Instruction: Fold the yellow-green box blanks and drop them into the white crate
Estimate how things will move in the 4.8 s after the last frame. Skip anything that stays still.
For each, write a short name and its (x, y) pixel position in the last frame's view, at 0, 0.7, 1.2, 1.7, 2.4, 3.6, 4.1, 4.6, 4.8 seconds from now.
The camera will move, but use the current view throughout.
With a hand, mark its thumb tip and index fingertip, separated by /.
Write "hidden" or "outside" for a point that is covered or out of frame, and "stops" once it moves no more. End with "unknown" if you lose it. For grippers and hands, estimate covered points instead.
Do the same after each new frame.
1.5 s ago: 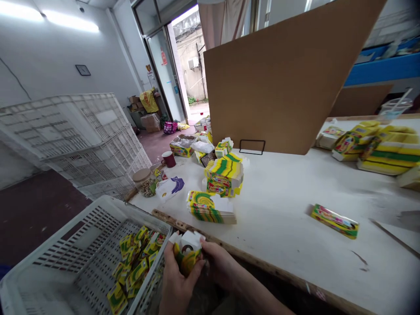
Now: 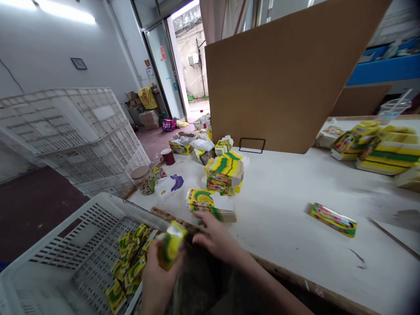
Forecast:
yellow-green box blank: (173, 243) (117, 242) stops
yellow-green box blank: hidden (202, 198) (155, 257) (178, 235) (185, 247) (189, 255) (191, 252) hidden hidden
left hand: (177, 249)/(162, 236) (180, 246)/(171, 237) (143, 248)/(160, 245) (159, 245)/(153, 235) (193, 252)/(175, 236) (197, 257)/(183, 236) (197, 266)/(190, 244) (166, 247)/(143, 238) (184, 250)/(172, 236)
right hand: (194, 235)/(193, 213) (210, 205)/(212, 199) (172, 294)/(181, 264) (200, 238)/(198, 239) (198, 234)/(202, 253) (198, 253)/(181, 236) (196, 270)/(190, 256) (210, 205)/(212, 201) (208, 213)/(208, 208)

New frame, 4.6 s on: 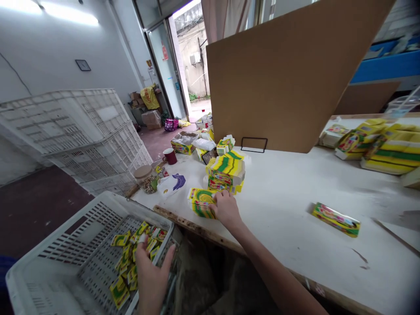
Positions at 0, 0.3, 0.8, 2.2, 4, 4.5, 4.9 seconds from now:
yellow-green box blank: (204, 198) (198, 201) (167, 246) (194, 247) hidden hidden hidden
yellow-green box blank: hidden hidden (206, 196) (206, 196) (188, 218) (157, 258) (161, 252)
left hand: (168, 243)/(146, 234) (186, 246)/(174, 233) unknown
right hand: (211, 203)/(213, 199) (209, 211)/(209, 205) (181, 268)/(186, 249) (195, 244)/(189, 234) (199, 237)/(205, 253) (185, 271)/(180, 261) (179, 280)/(186, 259)

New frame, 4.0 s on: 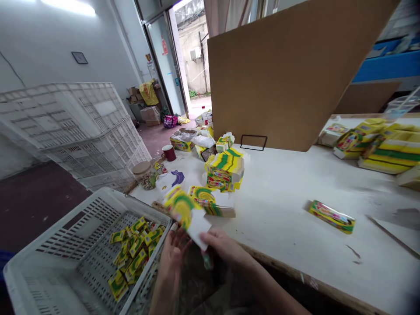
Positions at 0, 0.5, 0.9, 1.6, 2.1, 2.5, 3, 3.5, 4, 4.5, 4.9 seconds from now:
yellow-green box blank: (187, 215) (155, 254) (159, 249) (178, 238) (174, 239) (175, 243) (175, 241) (183, 245) (193, 245) (193, 243) (187, 244)
left hand: (173, 242)/(177, 226) (150, 251)/(168, 215) (145, 257)/(178, 236) (166, 240)/(172, 233) (164, 239)/(171, 237) (164, 243)/(171, 241) (163, 237)/(163, 235) (195, 255)/(183, 233) (202, 251)/(183, 236) (206, 257)/(195, 239) (196, 254)/(186, 237)
right hand: (197, 234)/(203, 249) (183, 267)/(178, 257) (177, 276)/(185, 255) (187, 242)/(189, 241) (182, 250)/(183, 251) (182, 253)/(187, 254) (191, 245)/(191, 245) (198, 247)/(196, 230) (204, 234)/(192, 235) (190, 259)/(184, 231) (195, 255)/(185, 231)

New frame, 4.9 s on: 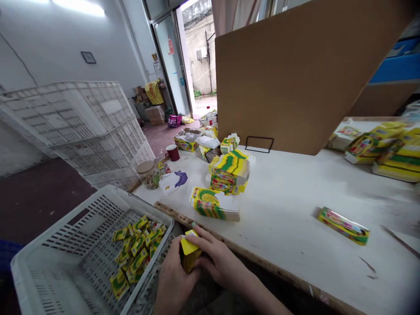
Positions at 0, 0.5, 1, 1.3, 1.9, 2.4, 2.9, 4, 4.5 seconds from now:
yellow-green box blank: (190, 249) (193, 254) (196, 249) (198, 242) (199, 244) (199, 243) hidden hidden hidden
yellow-green box blank: hidden hidden hidden hidden hidden hidden (207, 198) (185, 238) (195, 243)
left hand: (199, 258)/(188, 240) (200, 263)/(185, 235) (196, 259)/(184, 234) (199, 252)/(184, 232) (202, 248)/(187, 233) (206, 248)/(189, 233) (161, 239)/(123, 236) unknown
right hand: (198, 259)/(188, 234) (201, 260)/(192, 253) (197, 260)/(192, 244) (202, 250)/(199, 219) (207, 240)/(202, 216) (205, 230)/(199, 221) (214, 205)/(214, 198) (194, 251)/(196, 244) (204, 249)/(196, 249)

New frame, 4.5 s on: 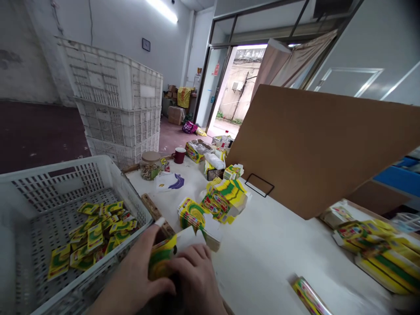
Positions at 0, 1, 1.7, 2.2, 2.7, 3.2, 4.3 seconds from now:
yellow-green box blank: (172, 252) (173, 273) (170, 268) (170, 268) hidden hidden hidden
yellow-green box blank: hidden hidden hidden hidden (196, 213) (143, 253) (177, 252)
left hand: (167, 272)/(161, 231) (176, 283)/(181, 246) (169, 284)/(175, 254) (165, 288)/(174, 255) (151, 242)/(140, 224) (138, 239)/(157, 238) (175, 273)/(171, 244)
right hand: (179, 263)/(172, 260) (173, 272)/(175, 240) (176, 279)/(172, 263) (170, 291)/(175, 247) (200, 222)/(202, 220) (146, 285)/(162, 270) (193, 257)/(208, 229)

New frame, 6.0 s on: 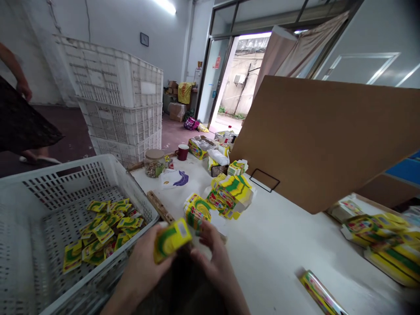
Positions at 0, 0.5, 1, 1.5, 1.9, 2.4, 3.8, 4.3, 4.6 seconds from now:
yellow-green box blank: hidden (201, 206) (148, 246) (172, 241) (178, 251) (189, 262) hidden hidden hidden
yellow-green box blank: hidden hidden hidden hidden hidden hidden (202, 209) (154, 247) (163, 244)
left hand: (169, 247)/(162, 224) (167, 244)/(161, 229) (144, 232)/(156, 235) (165, 239)/(160, 231) (178, 272)/(177, 240) (182, 274)/(189, 247) (159, 237)/(145, 219) (157, 238)/(169, 236) (161, 242)/(164, 231)
right hand: (194, 245)/(201, 220) (207, 218)/(209, 215) (154, 284)/(167, 265) (187, 249)/(187, 252) (188, 260)/(184, 243) (194, 250)/(186, 232) (206, 219)/(208, 216) (161, 276)/(173, 262) (165, 266)/(172, 246)

